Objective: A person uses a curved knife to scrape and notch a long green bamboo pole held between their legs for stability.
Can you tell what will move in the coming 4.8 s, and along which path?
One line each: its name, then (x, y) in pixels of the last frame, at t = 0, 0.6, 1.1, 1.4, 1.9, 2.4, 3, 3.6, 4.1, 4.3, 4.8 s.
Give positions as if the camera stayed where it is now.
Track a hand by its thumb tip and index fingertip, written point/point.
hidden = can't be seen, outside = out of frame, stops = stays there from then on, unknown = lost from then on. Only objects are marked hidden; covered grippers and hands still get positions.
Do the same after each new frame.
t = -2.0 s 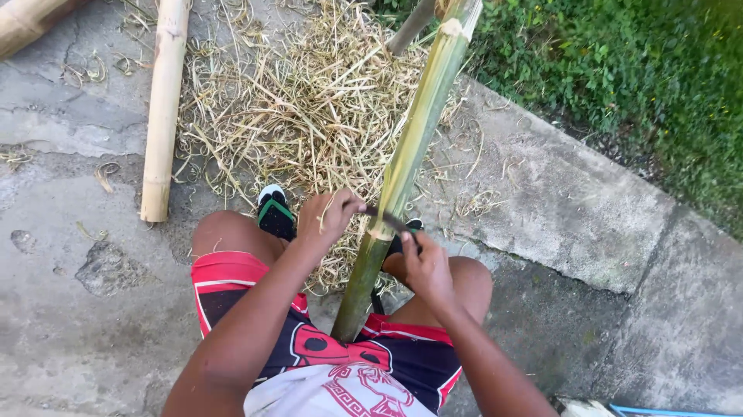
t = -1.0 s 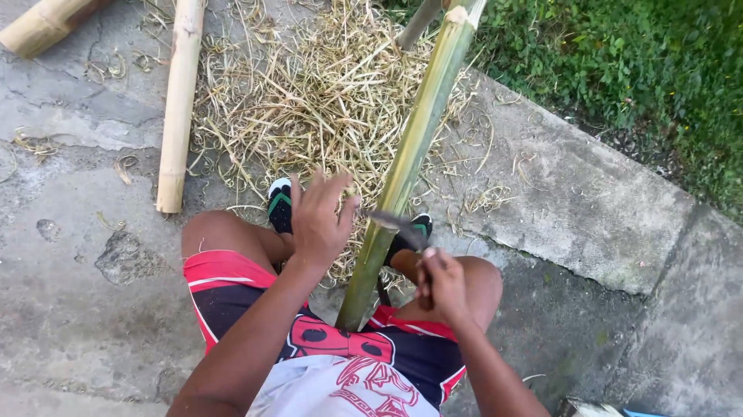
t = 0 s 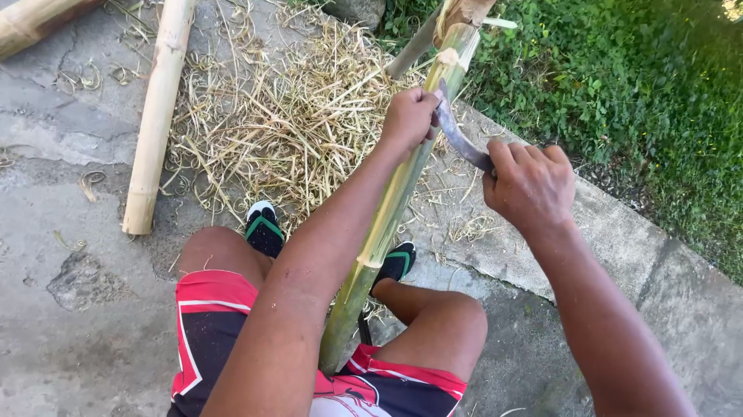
curved knife: (470, 152) (472, 142) (475, 140) (474, 140) (473, 135) (472, 134) (470, 126) (487, 186) (499, 135) (495, 116) (496, 105)
left hand: (438, 97)/(439, 113) (438, 96)/(440, 111) (439, 92)/(443, 106) (437, 91)/(441, 103) (436, 91)/(442, 105) (436, 86)/(441, 101) (434, 82)/(439, 95) (434, 63)/(433, 60) (422, 70)/(423, 73) (448, 44)/(449, 45) (456, 60)/(457, 59)
right hand: (493, 164)/(499, 154) (495, 146)/(511, 139) (493, 143)/(513, 135) (498, 138)/(511, 134) (495, 134)/(509, 131) (493, 130)/(508, 126) (489, 124)/(503, 122) (493, 203)/(517, 187) (490, 162)/(501, 159) (486, 139)/(497, 138) (487, 123)/(499, 123)

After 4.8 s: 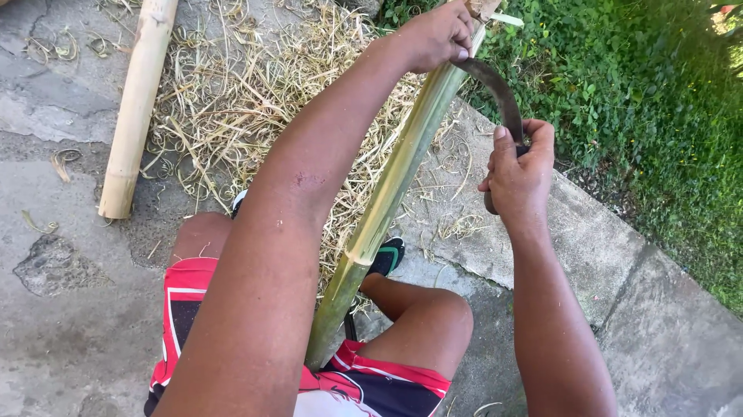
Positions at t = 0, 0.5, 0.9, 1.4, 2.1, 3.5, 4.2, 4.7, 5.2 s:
curved knife: (509, 109) (507, 102) (513, 86) (529, 82) (523, 93) (489, 94) (443, 167) (400, 268) (420, 237)
left hand: (469, 57)/(470, 56) (470, 55)/(473, 54) (471, 51)/(473, 54) (474, 51)/(475, 52) (472, 55)/(475, 52) (465, 64)/(449, 73) (413, 143)/(406, 148) (372, 253)/(366, 255) (383, 228)/(376, 233)
right hand: (501, 127)/(513, 128) (493, 117)/(512, 109) (499, 100)/(522, 90) (523, 101)/(535, 98) (519, 107)/(533, 105) (503, 102)/(494, 128) (454, 173)/(452, 190) (409, 272)/(411, 281) (424, 237)/(425, 248)

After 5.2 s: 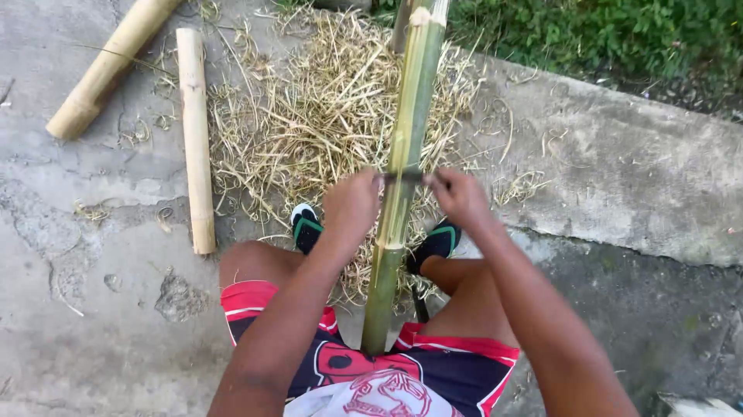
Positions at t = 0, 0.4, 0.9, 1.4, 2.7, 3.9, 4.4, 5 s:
curved knife: (421, 178) (461, 15) (448, 44) (424, 138) (434, 64) (422, 99) (430, 96) (448, 4)
left hand: (379, 177)/(376, 184) outside/(421, 3) (412, 27)/(404, 34) (387, 125)/(381, 132) (405, 56)/(396, 59) (380, 95)/(375, 111) (400, 80)/(390, 91) outside
right hand: (428, 178)/(435, 189) (469, 18)/(470, 42) (455, 47)/(453, 67) (431, 139)/(438, 153) (442, 69)/(444, 92) (430, 102)/(436, 123) (436, 100)/(435, 116) (452, 6)/(450, 29)

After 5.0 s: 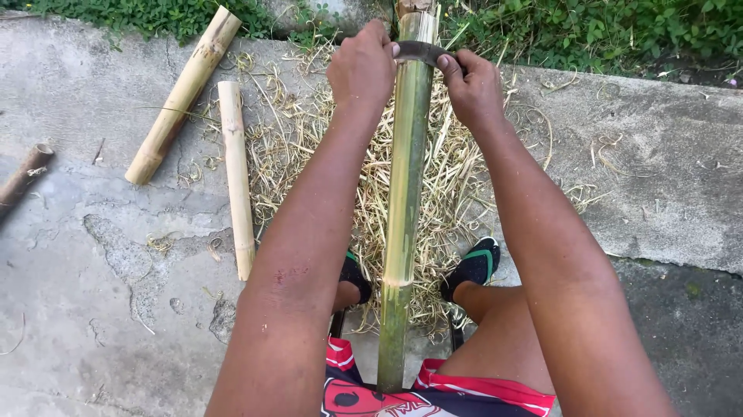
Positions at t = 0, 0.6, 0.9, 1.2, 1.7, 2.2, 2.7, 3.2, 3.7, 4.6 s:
curved knife: (435, 56) (424, 126) (416, 178) (403, 274) (411, 189) (434, 56) (431, 76) (421, 108) (416, 159) (410, 318)
left hand: (395, 42)/(385, 47) (382, 113)/(374, 129) (377, 171)/(369, 185) (362, 273)/(355, 279) (365, 187)/(365, 196) (397, 44)/(389, 48) (397, 60)/(385, 65) (386, 99)/(376, 106) (381, 149)/(370, 159) (358, 317)/(357, 313)
right hand: (442, 55)/(447, 78) (431, 129)/(433, 143) (423, 180)/(432, 194) (414, 272)/(423, 284) (417, 192)/(427, 206) (440, 56)/(445, 76) (438, 79)/(438, 99) (428, 112)/(430, 126) (424, 159)/(430, 175) (427, 316)/(432, 323)

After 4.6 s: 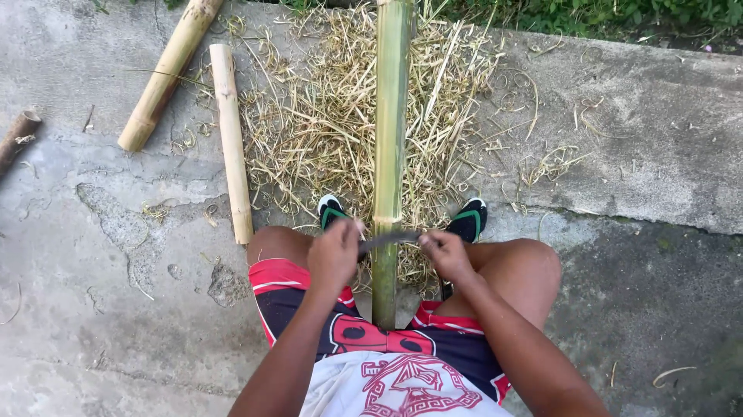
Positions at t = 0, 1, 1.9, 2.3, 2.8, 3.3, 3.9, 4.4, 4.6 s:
curved knife: (406, 236) (452, 135) outside (429, 44) (422, 123) (411, 207) outside (434, 18) (429, 69)
long green bamboo pole: (389, 145) (400, 156) (410, 139) stops
left hand: (361, 229)/(359, 228) (411, 170)/(400, 165) outside (390, 38)/(389, 51) (385, 115)/(384, 128) (371, 201)/(371, 204) outside (393, 13)/(390, 31) (393, 64)/(387, 81)
right hand: (422, 239)/(426, 248) (456, 155)/(446, 169) outside/(439, 16) (433, 51)/(441, 66) (427, 129)/(439, 144) (418, 215)/(427, 225) (445, 0)/(453, 22) (443, 26)/(449, 43) (439, 70)/(447, 88)

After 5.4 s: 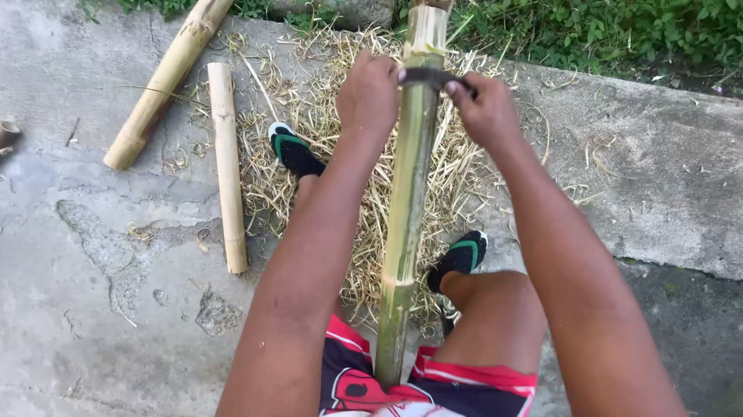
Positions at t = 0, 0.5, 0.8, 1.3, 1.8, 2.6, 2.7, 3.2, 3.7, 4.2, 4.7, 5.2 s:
curved knife: (443, 80) (446, 40) (448, 14) (442, 50) (424, 175) (458, 20) (452, 62) (450, 20) (441, 79) (436, 187) (428, 131) (433, 65)
right hand: (450, 89)/(453, 105) outside/(470, 5) (458, 22)/(463, 41) (452, 55)/(459, 76) (436, 172)/(444, 186) (466, 30)/(466, 53) (460, 70)/(460, 92) (456, 26)/(461, 46) (452, 90)/(454, 107) (447, 191)/(453, 204) (441, 137)/(459, 152) (440, 61)/(458, 77)

